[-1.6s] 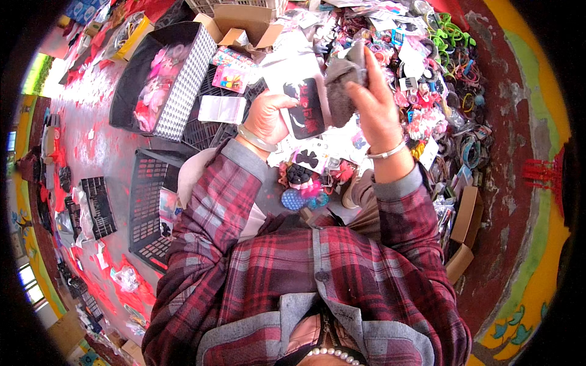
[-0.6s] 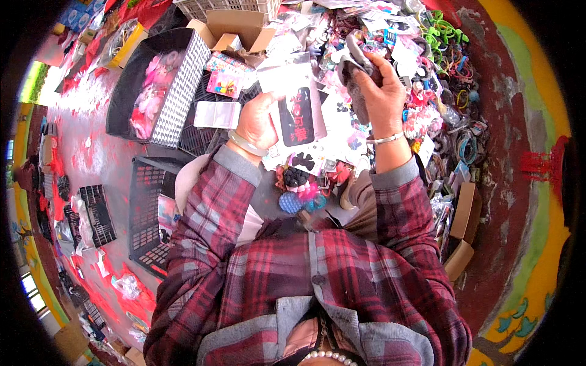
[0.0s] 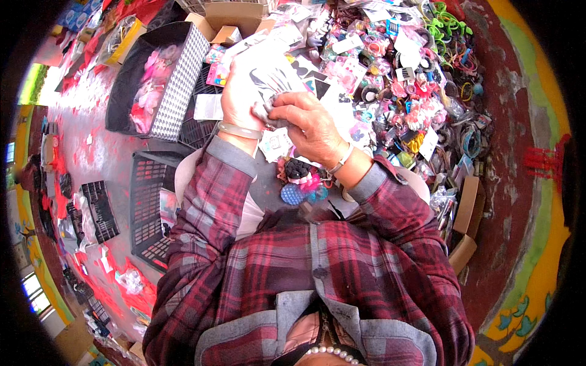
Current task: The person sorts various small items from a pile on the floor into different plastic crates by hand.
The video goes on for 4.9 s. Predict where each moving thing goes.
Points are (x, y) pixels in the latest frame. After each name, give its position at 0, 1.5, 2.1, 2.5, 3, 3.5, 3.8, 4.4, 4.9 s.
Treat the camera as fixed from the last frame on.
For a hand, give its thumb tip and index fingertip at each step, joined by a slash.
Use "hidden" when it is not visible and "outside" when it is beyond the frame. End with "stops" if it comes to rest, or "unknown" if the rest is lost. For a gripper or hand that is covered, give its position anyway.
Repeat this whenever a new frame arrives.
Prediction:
gray wiping cloth: (272, 102) (329, 121) (334, 139) (342, 150) (337, 152) (343, 158) (341, 158) stops
white packet with red-lettered black patch: (266, 78) (123, 220) (178, 223) (197, 186) (199, 183) (205, 180) (191, 180) (170, 176) (170, 176)
left hand: (234, 57)/(269, 48) (117, 220)/(116, 216) (179, 230)/(178, 228) (199, 194)/(201, 192) (198, 198)/(202, 201) (201, 190)/(198, 192) (188, 191)/(189, 192) (185, 193)/(183, 193) (173, 190)/(172, 192)
right hand: (291, 124)/(277, 115) (341, 125)/(327, 116) (342, 139)/(332, 133) (348, 148)/(339, 143) (340, 148)/(333, 142) (346, 157)/(340, 153) (342, 157)/(337, 153) (346, 158)/(341, 153) (340, 151)/(336, 150)

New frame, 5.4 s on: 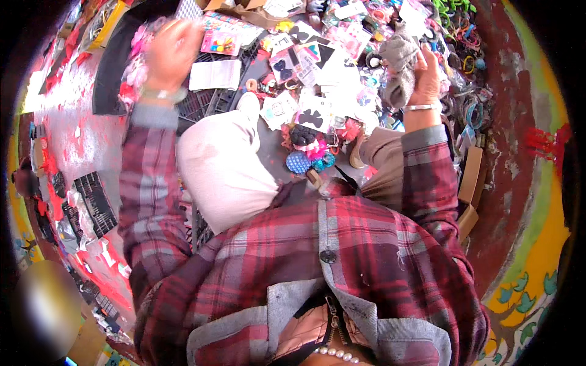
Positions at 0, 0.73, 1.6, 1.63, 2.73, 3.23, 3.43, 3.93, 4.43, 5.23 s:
gray wiping cloth: (399, 66) (456, 105) (369, 73) (368, 74) (398, 71) (410, 74) (407, 74) (393, 58) (321, 43) (366, 27)
white packet with pink cartoon black patch: hidden hidden outside outside (308, 24) (299, 19) (298, 21) (330, 44) (344, 33) (356, 44)
pink packet with black bow patch: (311, 117) (313, 121) (344, 30) (342, 32) (379, 27) (386, 26) (382, 27) hidden hidden hidden
left hand: (196, 31)/(199, 28) (309, 114)/(312, 97) (329, 25)/(324, 6) (331, 26)/(324, 6) (293, 7)/(295, 3) (272, 2)/outside outside (301, 17)/(313, 17) (304, 6)/(336, 13) (336, 32)/(345, 24)
right hand: (424, 47)/(405, 42) (476, 84)/(461, 69) (360, 39)/(357, 40) (355, 41)/(352, 45) (393, 32)/(385, 33) (406, 33)/(399, 34) (400, 36)/(395, 40) (403, 26)/(391, 27) (334, 57)/(322, 35) (368, 29)/(371, 11)

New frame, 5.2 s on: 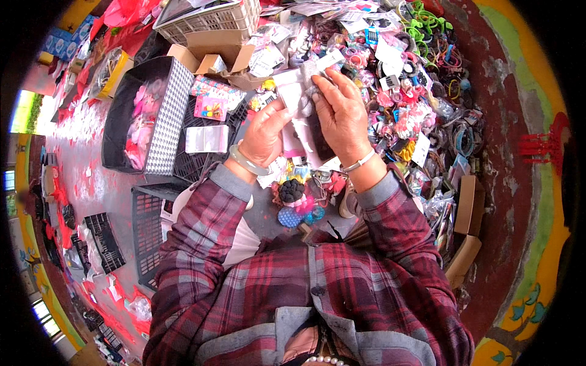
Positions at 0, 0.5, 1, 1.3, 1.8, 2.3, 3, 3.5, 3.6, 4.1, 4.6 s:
gray wiping cloth: (316, 96) (318, 97) (362, 102) (351, 100) (303, 141) (307, 154) (319, 145) (357, 117) (361, 109) (310, 116) (308, 137)
white packet with pink cartoon black patch: (309, 114) (300, 134) (293, 150) (294, 161) (282, 169) (282, 177) (280, 168) (270, 159) (273, 160) (278, 167) (277, 169)
left hand: (289, 107)/(300, 95) (285, 112)/(295, 100) (292, 128)/(305, 114) (301, 143)/(316, 120) (296, 133)/(309, 124) (298, 135)/(309, 131) (293, 135)/(302, 135) (275, 124)/(285, 124) (281, 125)/(288, 127) (289, 135)/(295, 136) (287, 129)/(297, 133)
right hand: (319, 97)/(319, 78) (328, 95)/(325, 85) (377, 74)/(372, 72) (372, 77)/(376, 70) (306, 124)/(302, 100) (306, 136)/(299, 117) (324, 127)/(313, 112) (377, 99)/(369, 86) (381, 81)/(377, 71) (315, 99)/(317, 92) (303, 127)/(296, 117)

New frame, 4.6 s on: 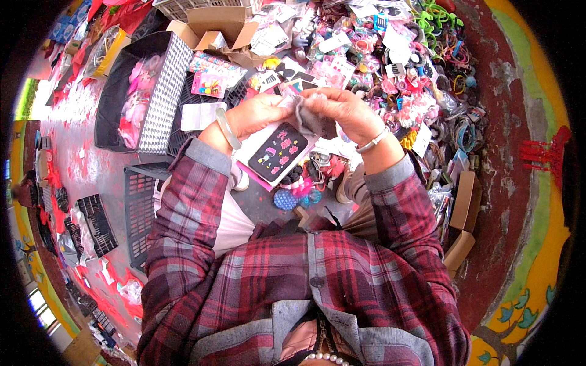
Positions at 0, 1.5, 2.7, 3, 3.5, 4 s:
gray wiping cloth: (314, 117) (319, 66) (332, 114) (339, 120) (308, 111) hidden
white packet with pink cartoon black patch: (278, 149) (287, 102) (279, 79) (284, 83) (292, 100) (302, 99)
pink packet with black clover patch: hidden hidden (291, 111) (296, 118) (305, 115) (315, 113)
left hand: (292, 107)/(302, 113) (269, 74)/(277, 70) (243, 52)/(259, 48) (251, 57)/(259, 49) (281, 76)/(275, 68) (282, 56)/(312, 55)
right hand: (310, 106)/(302, 95) (329, 84)/(329, 49) (323, 101)/(317, 97) (321, 104)/(320, 107) (313, 102)/(315, 97) (314, 83)/(318, 86)

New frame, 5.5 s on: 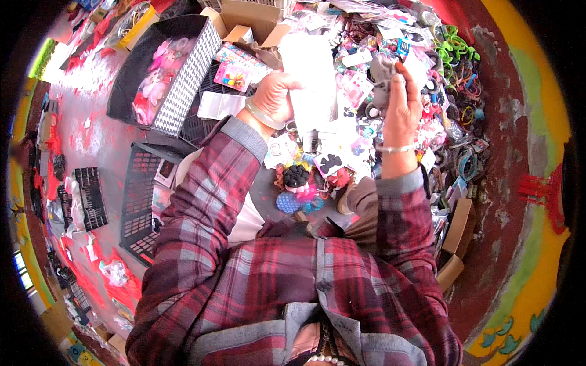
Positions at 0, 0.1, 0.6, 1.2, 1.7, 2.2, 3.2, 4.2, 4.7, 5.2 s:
gray wiping cloth: (383, 78) (353, 67) (337, 72) (388, 73) (341, 73) (384, 69) (388, 67) (386, 66) (351, 77) (326, 85)
white packet with pink cartoon black patch: (309, 82) (322, 92) (331, 119) (322, 89) (336, 121) (307, 71) (311, 60) (324, 78) (334, 101) (329, 119)
left hand: (302, 78)/(322, 63) (302, 55)/(332, 59) (314, 61)/(351, 66) (302, 56)/(326, 54) (325, 67)/(355, 75) (286, 42)/(308, 35) (292, 42)/(315, 36) (324, 78)/(335, 70) (342, 111)/(354, 80) (334, 110)/(345, 91)
right hand: (394, 79)/(392, 66) (352, 91)/(359, 66) (336, 80)/(339, 61) (392, 69)/(399, 59) (340, 78)/(344, 63) (395, 66)/(390, 58) (394, 70)/(400, 60) (389, 70)/(394, 58) (361, 74)/(364, 60) (334, 90)/(336, 73)

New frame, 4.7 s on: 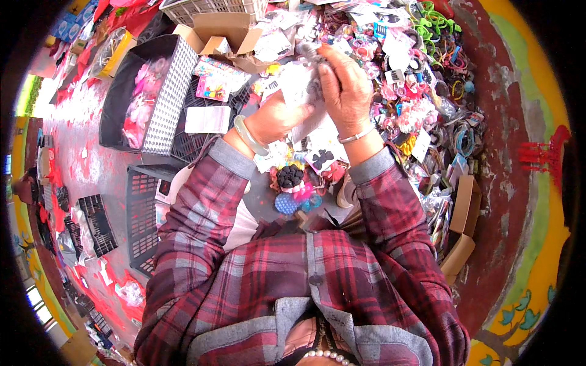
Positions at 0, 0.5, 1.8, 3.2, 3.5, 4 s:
gray wiping cloth: (313, 71) (287, 85) (267, 134) hidden hidden hidden
white packet with pink cartoon black patch: (300, 99) (299, 117) (201, 143) (184, 188) stops
left hand: (312, 106)/(320, 74) (305, 108)/(314, 86) (184, 169)/(193, 148) (196, 205)/(196, 206) (191, 207)/(190, 208) (155, 189)/(155, 187)
right hand: (323, 66)/(323, 51) (297, 88)/(294, 71) (281, 135)/(263, 124) (327, 151)/(327, 147) (326, 156)/(325, 152) (339, 156)/(339, 154)

